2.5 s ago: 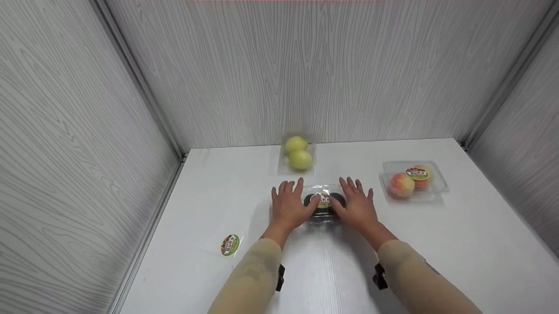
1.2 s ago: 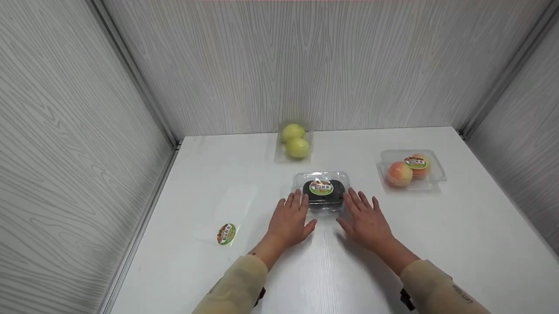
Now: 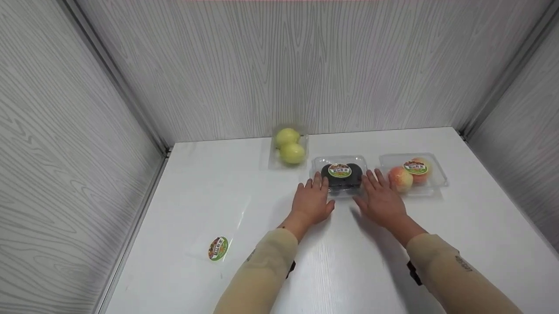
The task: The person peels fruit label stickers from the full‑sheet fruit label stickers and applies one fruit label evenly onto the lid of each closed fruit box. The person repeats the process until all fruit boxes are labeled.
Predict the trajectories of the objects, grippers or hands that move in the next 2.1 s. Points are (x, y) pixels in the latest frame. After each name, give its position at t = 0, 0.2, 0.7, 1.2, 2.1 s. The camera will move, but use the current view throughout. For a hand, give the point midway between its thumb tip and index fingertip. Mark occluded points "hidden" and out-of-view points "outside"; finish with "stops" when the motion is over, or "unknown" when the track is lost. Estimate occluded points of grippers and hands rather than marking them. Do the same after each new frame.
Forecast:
left hand: (326, 185) (327, 182) (331, 183) (334, 184) (301, 167)

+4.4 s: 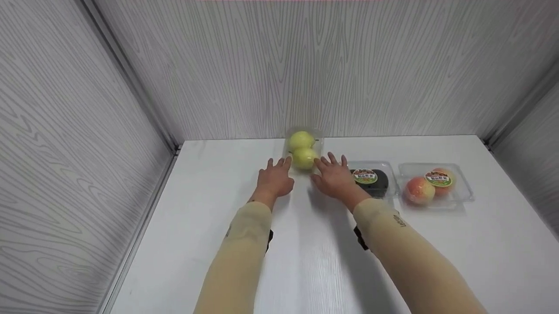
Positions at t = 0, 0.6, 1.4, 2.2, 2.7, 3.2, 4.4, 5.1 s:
clear box of yellow-green pears: (303, 151) (299, 164) (293, 181) (293, 191) (293, 191) (293, 190) (294, 207) (297, 211)
left hand: (287, 163) (280, 176) (268, 186) (264, 188) (272, 192) (275, 195) (273, 211) (276, 216)
right hand: (310, 163) (305, 178) (295, 203) (286, 211) (313, 178) (312, 182) (312, 204) (317, 209)

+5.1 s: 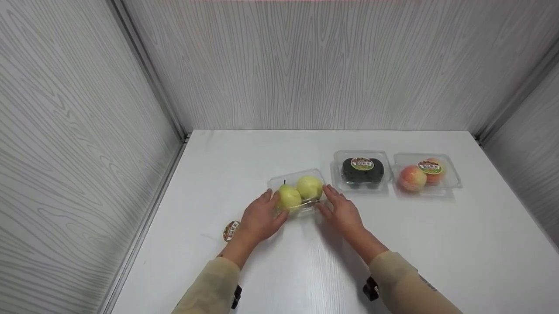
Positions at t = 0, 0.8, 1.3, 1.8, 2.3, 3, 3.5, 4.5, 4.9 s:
clear box of yellow-green pears: (299, 192) (311, 204) (323, 209) (333, 210) stops
left hand: (279, 197) (290, 206) (303, 211) (311, 211) (312, 211) (302, 202) (255, 185) (215, 201) (214, 205)
right hand: (317, 191) (329, 207) (343, 214) (351, 215) (353, 215) (353, 212) (328, 204) (246, 214) (243, 218)

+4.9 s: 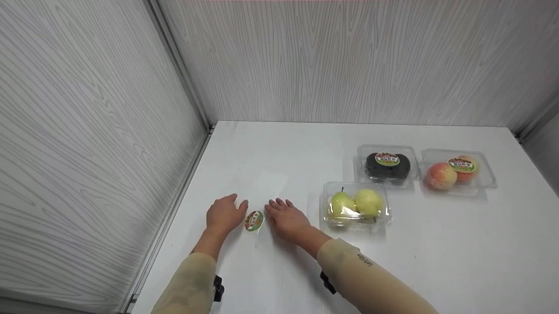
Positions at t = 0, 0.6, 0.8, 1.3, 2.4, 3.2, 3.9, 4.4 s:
oval fruit label sticker: (254, 221) (254, 221) (254, 221) (257, 222) (265, 225) (264, 214) (286, 197) (299, 192)
white sticker backing sheet: (258, 201) (258, 201) (258, 201) (262, 201) (271, 203) (271, 198) (285, 192) (294, 187)
left hand: (237, 195) (237, 197) (239, 197) (244, 197) (256, 192) (258, 191) (273, 174) (287, 170)
right hand: (265, 208) (267, 211) (268, 211) (269, 214) (276, 219) (277, 208) (291, 184) (300, 180)

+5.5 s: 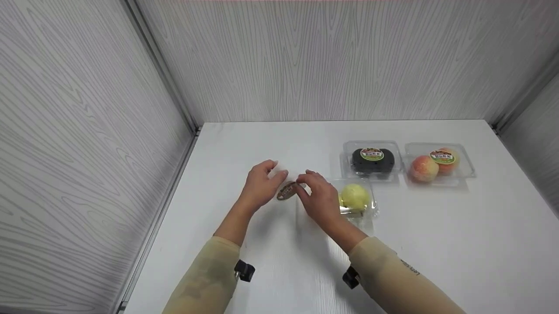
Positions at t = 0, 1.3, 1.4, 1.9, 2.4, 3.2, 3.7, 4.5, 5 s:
oval fruit label sticker: (287, 191) (285, 192) (284, 193) (282, 200) (279, 200) (298, 198) hidden hidden hidden
white sticker backing sheet: (285, 179) (286, 184) (285, 185) (276, 192) (271, 194) (260, 195) (252, 198) (243, 196) (228, 201)
left hand: (281, 164) (275, 174) (275, 174) (266, 178) (258, 177) (245, 179) (232, 185) (224, 191) (272, 168)
right hand: (292, 179) (292, 183) (291, 185) (289, 191) (289, 193) (295, 191) (311, 187) (331, 186) (346, 187)

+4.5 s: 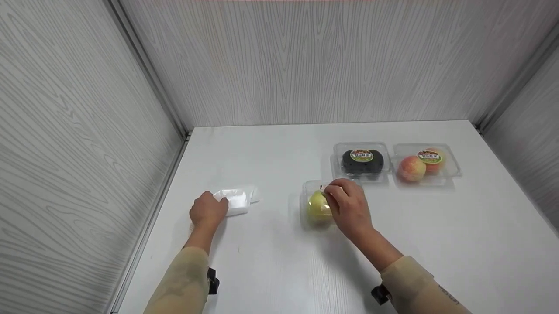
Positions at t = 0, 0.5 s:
white sticker backing sheet: (235, 201) (219, 206)
left hand: (215, 196) (263, 171)
right hand: (321, 188) (337, 188)

